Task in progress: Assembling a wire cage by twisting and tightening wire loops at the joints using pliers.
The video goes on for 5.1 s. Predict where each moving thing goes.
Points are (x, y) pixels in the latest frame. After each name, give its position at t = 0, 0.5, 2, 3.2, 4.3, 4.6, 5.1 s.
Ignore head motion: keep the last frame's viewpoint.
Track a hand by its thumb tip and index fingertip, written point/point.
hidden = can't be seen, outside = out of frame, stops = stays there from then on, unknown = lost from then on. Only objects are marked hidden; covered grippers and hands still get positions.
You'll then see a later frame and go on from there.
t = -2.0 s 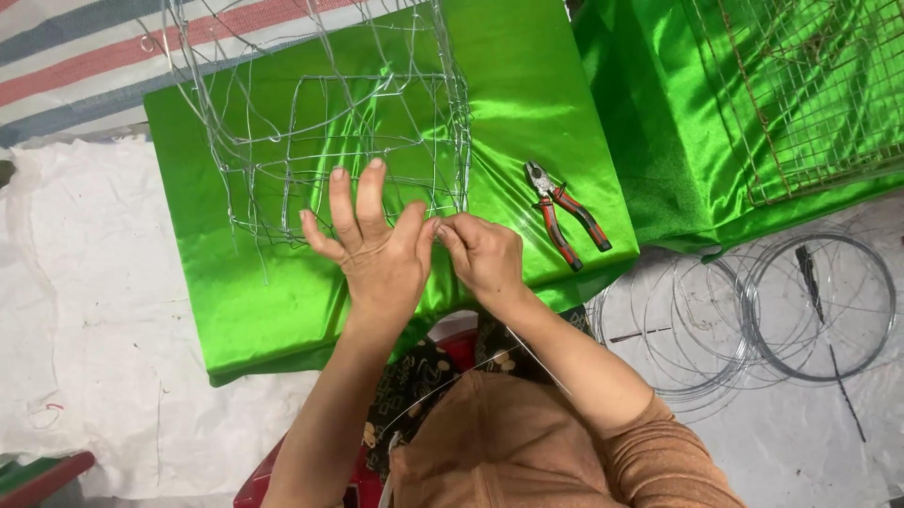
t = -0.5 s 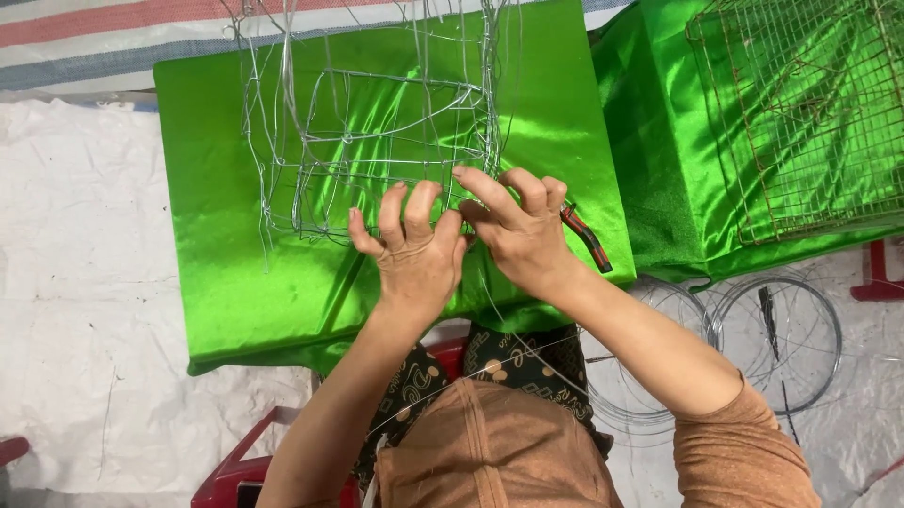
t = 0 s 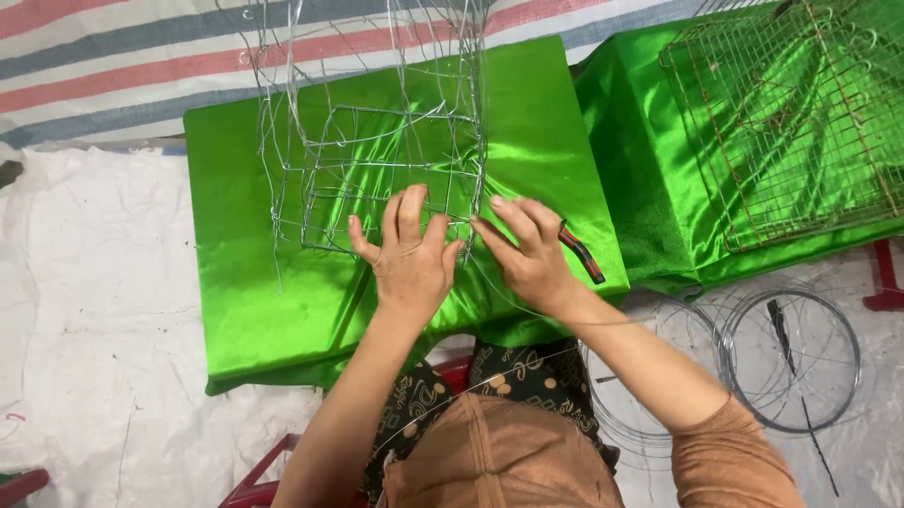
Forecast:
silver wire cage frame: (374, 127) (379, 130) (371, 122) (396, 125) (408, 146) (409, 150) (409, 153)
red and black pliers: (573, 246) (573, 246) hidden (559, 231) (556, 281) (527, 261) (546, 248)
left hand: (459, 236)/(442, 232) (458, 232)/(454, 234) (443, 224)/(454, 226) (453, 182)/(450, 179) (466, 185)/(474, 182) (474, 192)/(479, 185) (472, 195)/(480, 192)
right hand: (484, 238)/(474, 223) (513, 298)/(485, 312) (450, 235)/(467, 230) (540, 267)/(557, 261) (508, 336)/(505, 327) (485, 330)/(462, 299) (513, 314)/(499, 299)

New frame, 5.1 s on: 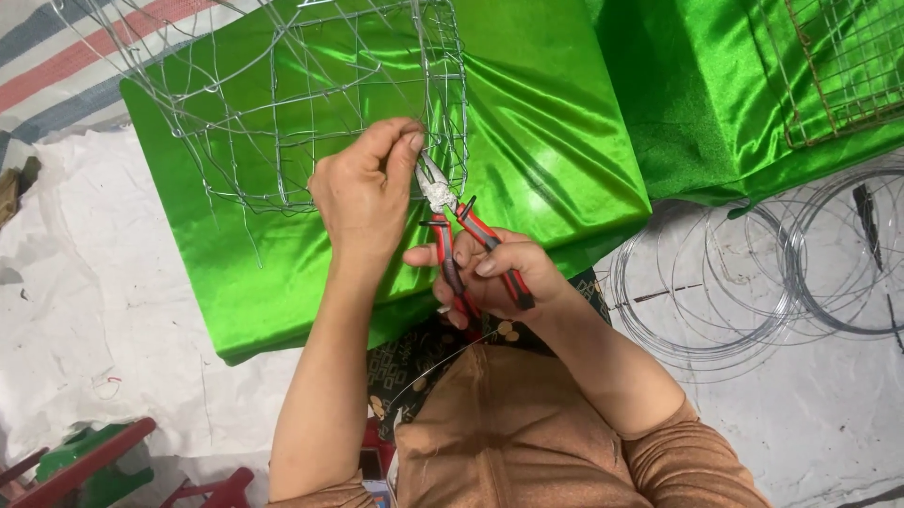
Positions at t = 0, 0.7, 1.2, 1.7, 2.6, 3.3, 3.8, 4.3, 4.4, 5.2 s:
silver wire cage frame: (311, 96) (314, 94) (308, 69) (294, 16) (296, 1) outside outside outside outside (291, 25)
red and black pliers: (455, 226) (447, 233) (537, 162) (540, 165) (546, 171) stops
left hand: (410, 136)/(421, 130) (409, 136)/(419, 137) (426, 153)/(416, 152) (428, 153)/(425, 148) (416, 162)/(427, 148) (410, 177)/(404, 149) (410, 170)/(419, 169) (339, 195)/(331, 169) (351, 204)/(342, 180) (382, 237)/(369, 222)
right hand: (485, 277)/(462, 264) (458, 284)/(455, 276) (531, 206)/(553, 198) (437, 150)/(419, 120) (377, 121)/(405, 150) outside (368, 111)/(362, 90) (377, 51)/outside (409, 108)/outside (465, 199)/(471, 167)

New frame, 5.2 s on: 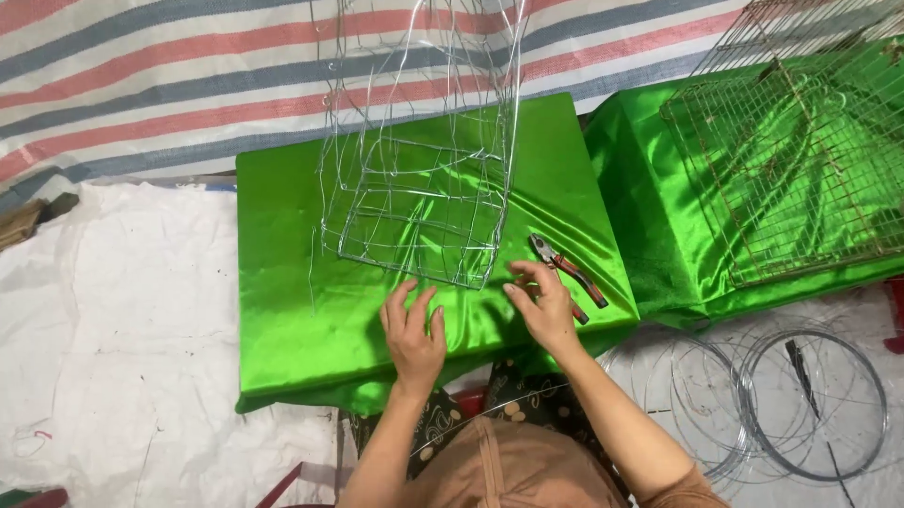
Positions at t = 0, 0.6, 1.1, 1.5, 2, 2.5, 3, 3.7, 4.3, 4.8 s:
silver wire cage frame: (421, 155) (418, 173) (414, 172) (419, 170) (412, 171) (417, 172) (422, 171) (412, 175) (416, 162) (402, 163)
left hand: (440, 303)/(435, 290) (451, 304)/(443, 285) (477, 305)/(468, 283) (473, 290)/(470, 272) (480, 259)/(472, 253) (469, 252)/(462, 248) (473, 256)/(466, 244) (476, 274)/(475, 263) (453, 218)/(459, 216) (435, 209)/(442, 204)
right hand: (506, 286)/(513, 265) (498, 265)/(499, 248) (484, 290)/(482, 277) (490, 275)/(490, 259) (471, 260)/(472, 252) (470, 265)/(468, 252) (496, 279)/(493, 260) (469, 296)/(465, 283) (482, 293)/(482, 288) (464, 258)/(452, 268)

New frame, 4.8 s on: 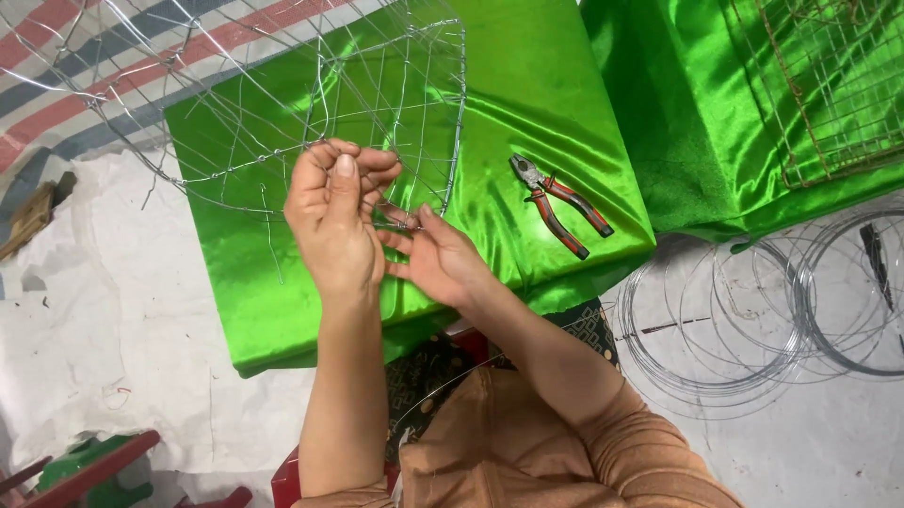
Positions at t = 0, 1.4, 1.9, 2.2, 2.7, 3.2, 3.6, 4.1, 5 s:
silver wire cage frame: (311, 92) (320, 113) (330, 115) (348, 114) (342, 128) (334, 152) (333, 151) (324, 161) (356, 146)
left hand: (343, 157)/(352, 148) (406, 175)/(415, 165) (420, 203)/(430, 198) (445, 225)/(459, 209) (428, 255)/(429, 252) (416, 285)/(403, 277) (420, 268)/(401, 258) (417, 261)/(413, 261) (423, 257)/(423, 259)
right hand: (422, 201)/(409, 217) (447, 230)/(425, 217) (451, 246)/(452, 231) (455, 241)/(457, 225) (435, 254)/(427, 247) (411, 251)/(406, 260) (397, 255)/(380, 253) (389, 263)/(379, 253) (424, 242)/(426, 251)

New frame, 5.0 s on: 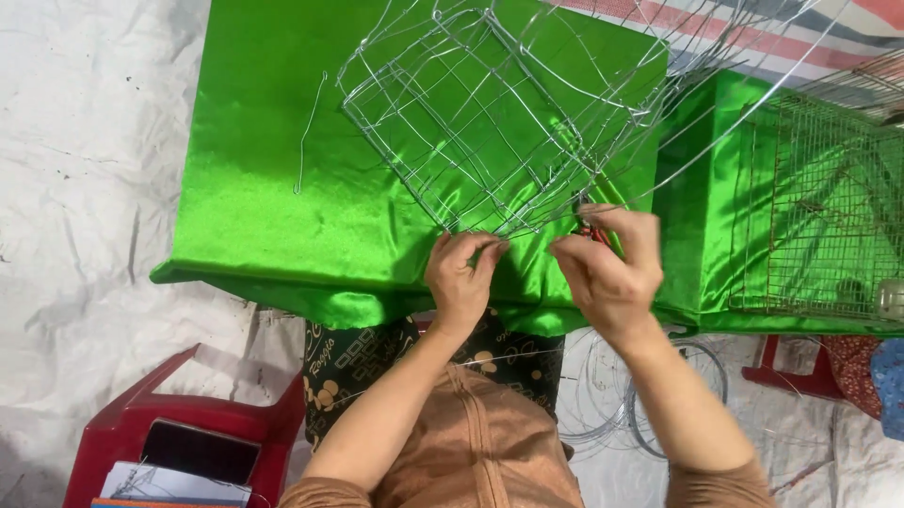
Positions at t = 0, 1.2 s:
left hand: (502, 240)/(499, 242) (478, 247)/(451, 217)
right hand: (563, 231)/(560, 240) (520, 255)/(528, 238)

